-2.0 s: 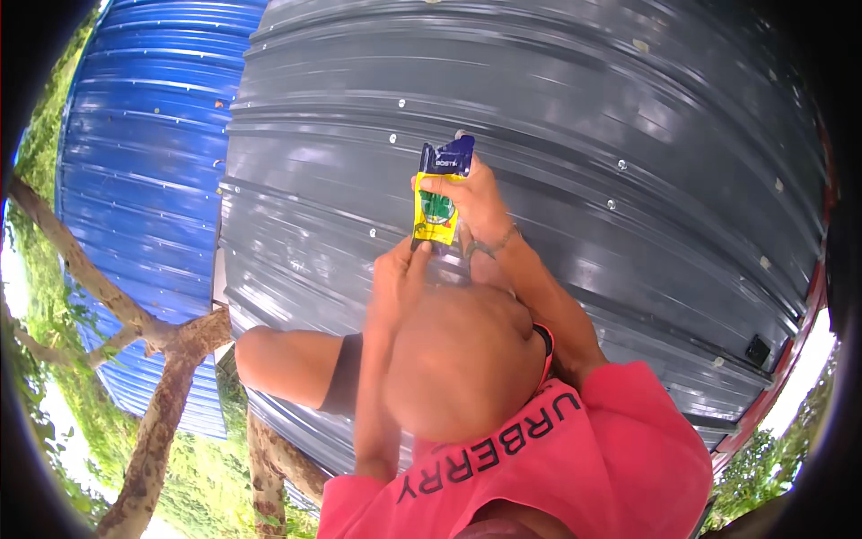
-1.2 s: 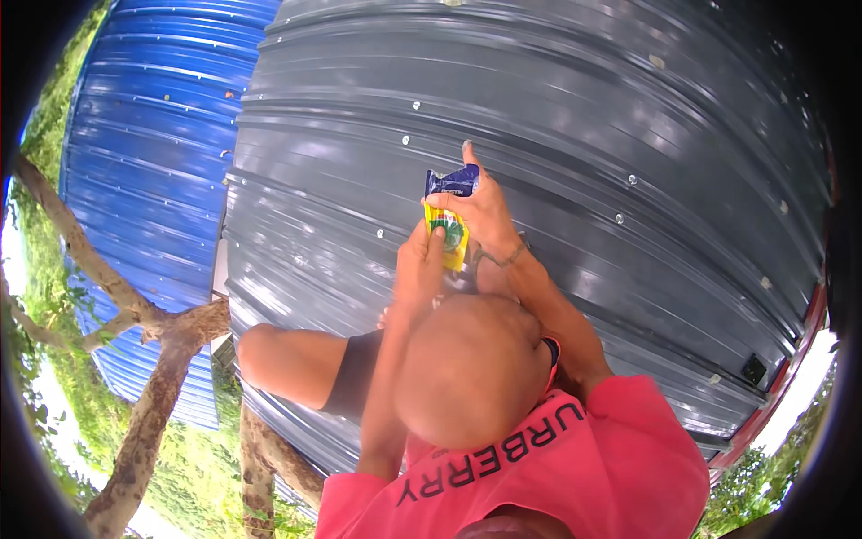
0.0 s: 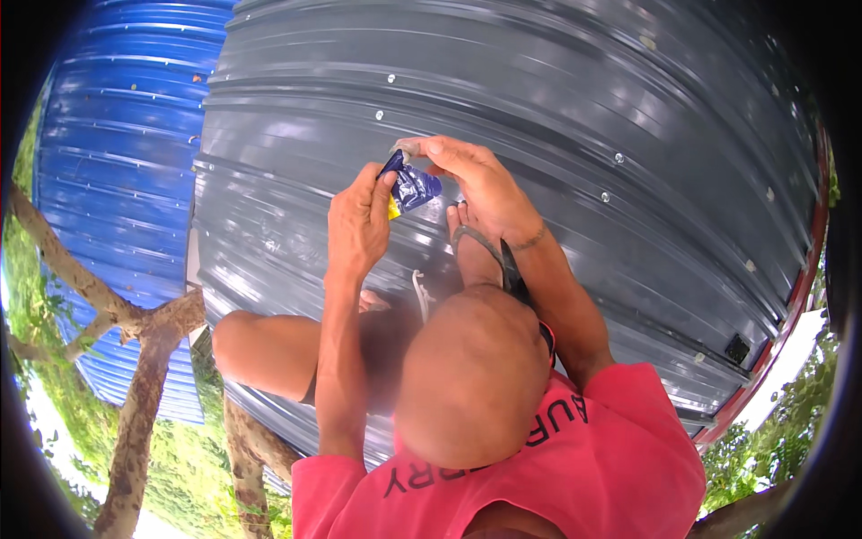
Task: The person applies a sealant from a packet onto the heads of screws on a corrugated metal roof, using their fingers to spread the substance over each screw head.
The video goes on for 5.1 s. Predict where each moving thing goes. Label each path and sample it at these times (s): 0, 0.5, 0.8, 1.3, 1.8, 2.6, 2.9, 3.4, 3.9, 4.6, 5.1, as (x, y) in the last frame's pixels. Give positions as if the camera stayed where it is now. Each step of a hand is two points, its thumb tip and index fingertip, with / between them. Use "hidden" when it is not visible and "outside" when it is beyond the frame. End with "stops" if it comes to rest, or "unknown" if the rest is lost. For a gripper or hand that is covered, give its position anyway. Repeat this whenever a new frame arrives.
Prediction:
yellow and navy sealant packet: (405, 193) (409, 197) (406, 197) (358, 185) (310, 167) (295, 168) (290, 174) (294, 181) (277, 193) (294, 187) (291, 190)
left hand: (392, 171)/(390, 181) (394, 174)/(394, 180) (395, 176)/(392, 180) (345, 181)/(341, 172) (294, 163)/(297, 153) (279, 166)/(282, 156) (271, 173)/(272, 158) (277, 178)/(279, 165) (261, 192)/(261, 176) (280, 185)/(284, 172) (273, 186)/(273, 176)
right hand: (430, 146)/(404, 149) (438, 150)/(412, 156) (434, 157)/(411, 159) (617, 151)/(601, 133) (626, 172)/(615, 151) (617, 179)/(625, 160) (632, 175)/(627, 162) (632, 175)/(630, 159) (639, 178)/(640, 155) (621, 180)/(617, 153) (625, 174)/(620, 147)

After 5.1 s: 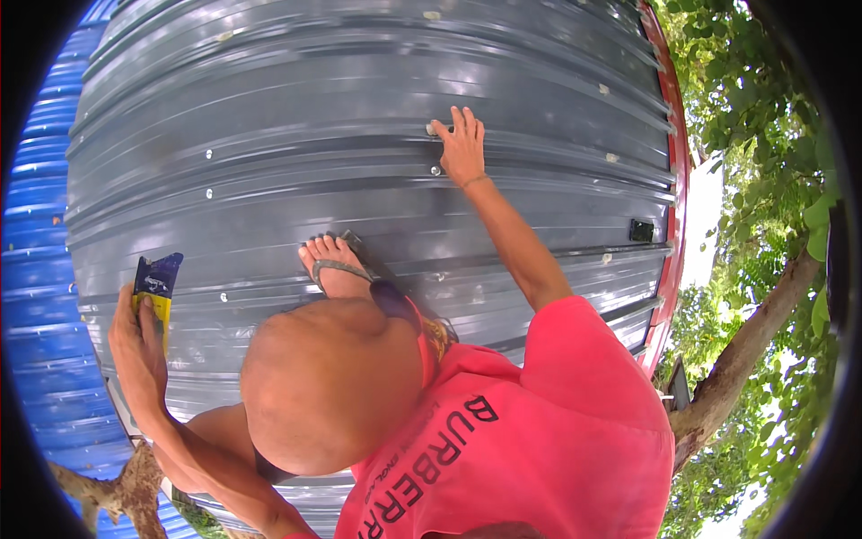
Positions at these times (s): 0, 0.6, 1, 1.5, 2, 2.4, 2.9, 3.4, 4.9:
yellow and navy sealant packet: (156, 296) (159, 295) (159, 304) (159, 305) (158, 306) (158, 309) (157, 310) (157, 310) (233, 242)
left hand: (139, 299)/(138, 290) (143, 299)/(139, 287) (145, 306)/(138, 292) (145, 308)/(133, 293) (144, 308)/(136, 292) (143, 312)/(141, 299) (142, 313)/(141, 299) (143, 312)/(144, 300) (234, 241)/(203, 207)
right hand: (451, 143)/(436, 120) (456, 155)/(451, 126) (444, 160)/(444, 129) (444, 147)/(434, 122) (448, 150)/(434, 125) (451, 162)/(438, 131) (451, 160)/(436, 132) (459, 159)/(445, 126) (245, 219)/(275, 138)

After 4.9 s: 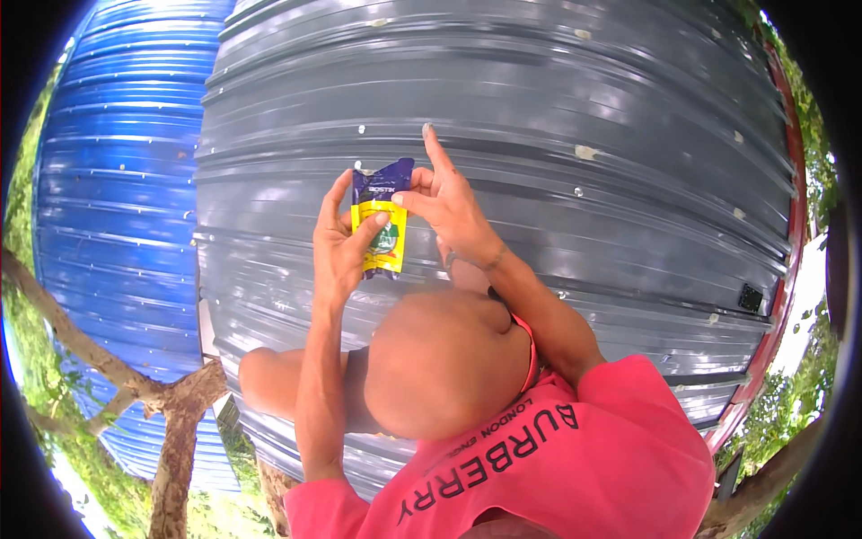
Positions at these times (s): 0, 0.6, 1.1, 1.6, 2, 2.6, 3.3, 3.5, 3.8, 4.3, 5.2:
yellow and navy sealant packet: (381, 216) (383, 210) (378, 246) (384, 243) (384, 246) (382, 247) (344, 239) (342, 237) (340, 238) (334, 236) (324, 244)
left hand: (383, 215)/(356, 178) (387, 237)/(396, 249) (365, 224)/(366, 227) (371, 220)/(372, 221) (366, 223)/(367, 231) (365, 223)/(363, 238) (328, 241)/(330, 226) (324, 241)/(328, 215) (324, 240)/(330, 215) (317, 239)/(326, 217) (308, 248)/(311, 220)
right hand: (399, 198)/(435, 131) (394, 197)/(430, 118) (380, 218)/(398, 136) (383, 222)/(392, 148) (392, 223)/(380, 188) (397, 221)/(377, 212) (596, 162)/(583, 141) (591, 193)/(578, 175) (588, 202)/(575, 183) (584, 211)/(588, 189) (585, 210)/(574, 183)

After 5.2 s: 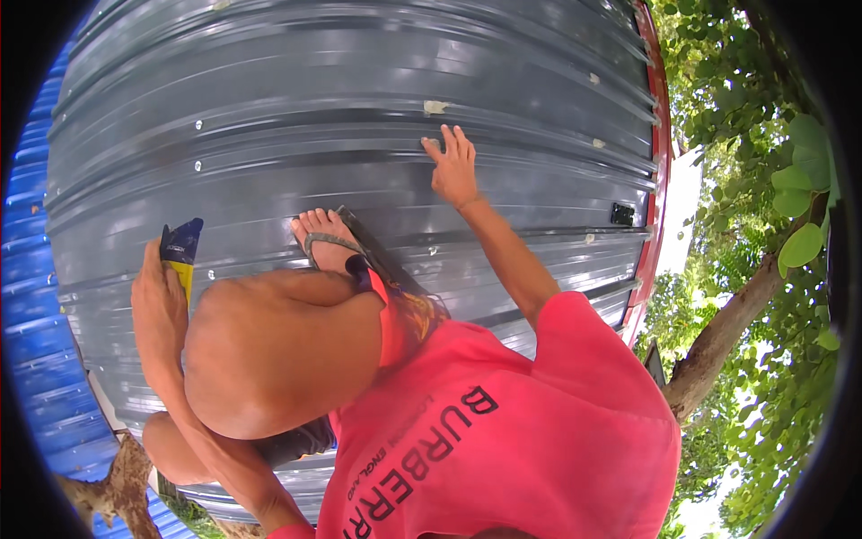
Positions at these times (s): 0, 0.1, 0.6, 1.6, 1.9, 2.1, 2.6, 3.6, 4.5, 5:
left hand: (164, 272)/(161, 240) (164, 271)/(160, 238) (165, 269)/(160, 238) (173, 269)/(164, 240) (180, 267)/(170, 237) (192, 270)/(184, 242) (243, 288)/(235, 261) (176, 258)/(175, 241) (182, 263)/(175, 238) (211, 275)/(200, 247)
right hand: (440, 164)/(425, 140) (443, 174)/(431, 146) (449, 168)/(435, 136) (451, 182)/(441, 149) (450, 172)/(439, 139) (449, 179)/(440, 146) (440, 185)/(432, 151) (441, 169)/(428, 138) (453, 168)/(436, 136) (449, 175)/(442, 139)

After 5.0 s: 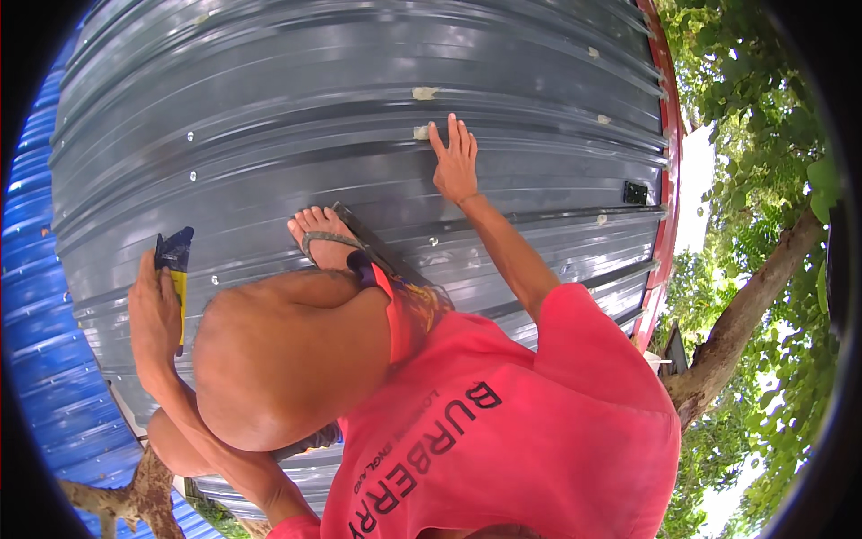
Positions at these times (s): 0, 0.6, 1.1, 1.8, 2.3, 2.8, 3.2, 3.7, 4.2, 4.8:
yellow and navy sealant packet: (176, 274) (180, 288) (166, 292) (156, 419) (145, 400) (149, 403) (148, 392) (150, 389) (123, 376) (88, 368)
left hand: (202, 283)/(193, 256) (171, 279)/(161, 257) (145, 284)/(143, 272) (127, 413)/(125, 409) (121, 395)/(122, 393) (127, 400)/(127, 398) (126, 389)/(128, 387) (128, 386)/(130, 384) (114, 381)/(106, 366) (82, 375)/(78, 361)
right hand: (447, 163)/(436, 126) (436, 171)/(423, 137) (428, 135)/(429, 97) (215, 135)/(196, 133) (213, 132)/(198, 132) (218, 127)/(201, 128) (221, 123)/(204, 123) (218, 135)/(220, 125) (261, 152)/(234, 148) (389, 226)/(389, 190)

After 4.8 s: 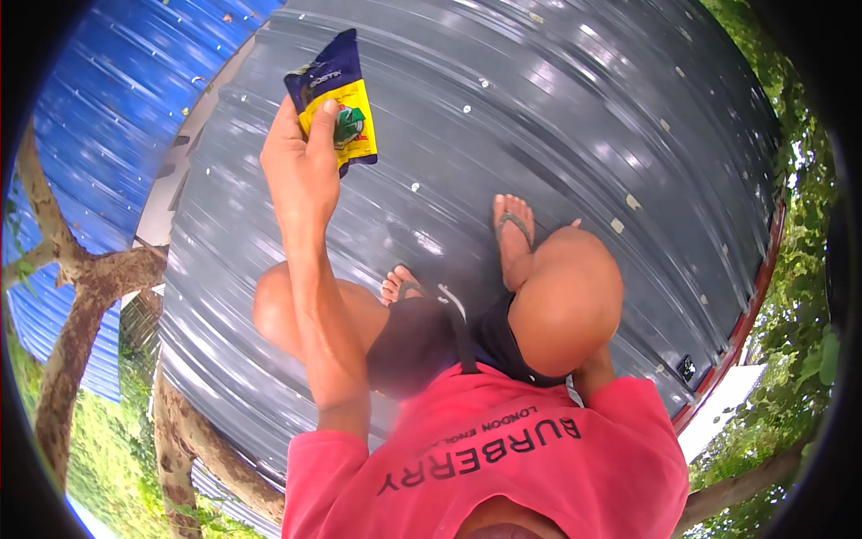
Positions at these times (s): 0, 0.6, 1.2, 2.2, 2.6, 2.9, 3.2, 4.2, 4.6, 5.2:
yellow and navy sealant packet: (337, 108) (157, 264) (266, 47) (511, 104) (516, 135) (504, 151) (478, 147) (451, 165) stops
left hand: (328, 103)/(326, 92) (132, 256)/(122, 245) (274, 33)/(276, 32) (508, 109)/(508, 112) (496, 157)/(488, 167) (489, 177)/(479, 186) (472, 139)/(475, 145) (451, 150)/(443, 148) (452, 144)/(443, 147) (446, 137)/(439, 138)
right hand: (552, 265)/(569, 242) (544, 217)/(572, 208) (542, 210)/(573, 202) (501, 119)/(554, 117) (521, 142)/(562, 146) (527, 147)/(561, 148) (489, 139)/(527, 120) (458, 152)/(490, 123) (465, 151)/(490, 122) (470, 155)/(469, 130)

